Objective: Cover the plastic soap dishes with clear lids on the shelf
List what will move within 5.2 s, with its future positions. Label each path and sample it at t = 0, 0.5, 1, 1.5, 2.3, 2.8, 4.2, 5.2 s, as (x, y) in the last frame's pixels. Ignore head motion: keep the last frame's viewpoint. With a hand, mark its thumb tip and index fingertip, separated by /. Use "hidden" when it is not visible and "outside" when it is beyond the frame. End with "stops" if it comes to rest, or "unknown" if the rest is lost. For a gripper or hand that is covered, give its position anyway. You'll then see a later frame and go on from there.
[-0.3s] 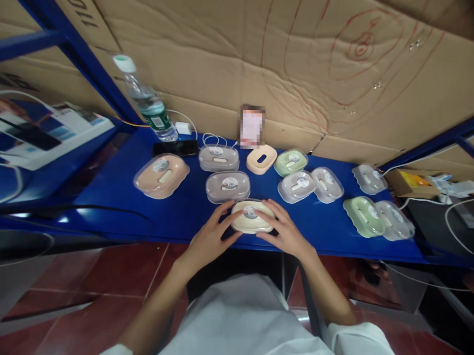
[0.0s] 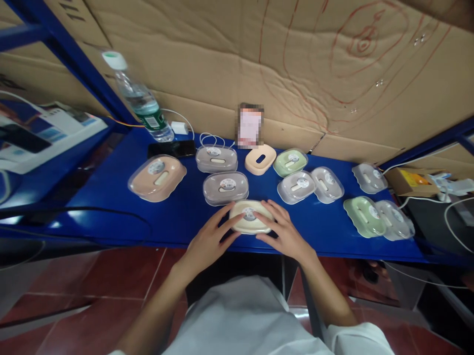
clear plastic lid with round sticker: (250, 215) (252, 215) (252, 213) (257, 206) (264, 200) stops
cream soap dish base: (250, 218) (251, 218) (252, 216) (254, 214) (244, 234) (247, 228) stops
left hand: (237, 232)/(245, 214) (237, 230)/(243, 214) (240, 232)/(242, 215) (241, 228)/(247, 214) (225, 250)/(230, 247) (230, 244)/(236, 238) stops
right hand: (258, 236)/(254, 213) (258, 235)/(251, 214) (259, 234)/(253, 212) (267, 227)/(265, 205) (270, 217)/(269, 200) stops

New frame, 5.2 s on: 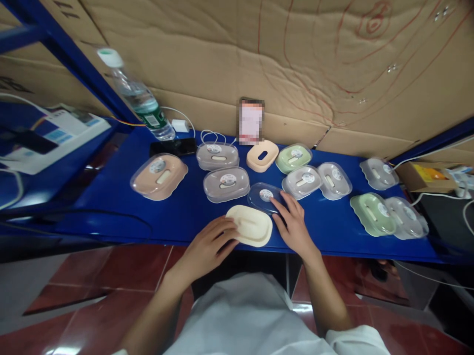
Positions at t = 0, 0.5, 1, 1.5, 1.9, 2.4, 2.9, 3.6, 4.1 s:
clear plastic lid with round sticker: (266, 197) (266, 197) (266, 197) (266, 197) (266, 197) (266, 197) (266, 197) (274, 203) (253, 224)
peach slotted soap dish tray: (262, 155) (262, 155) (262, 155) (262, 155) (251, 200) (244, 220) (248, 223) (250, 228) (253, 226)
left hand: (234, 241)/(240, 239) (239, 241)/(242, 241) (232, 241)/(236, 232) (237, 238)/(240, 232) (237, 240)/(234, 212) (235, 242)/(237, 230) (235, 242)/(239, 238) (234, 245)/(239, 238) (236, 244)/(239, 231)
right hand: (275, 215)/(270, 198) (275, 214)/(272, 198) (318, 203)/(311, 191) (265, 168)/(263, 161) (269, 220)/(260, 211) (258, 230)/(247, 219) (262, 246)/(253, 228) (279, 223)/(276, 206) (261, 244)/(250, 232)

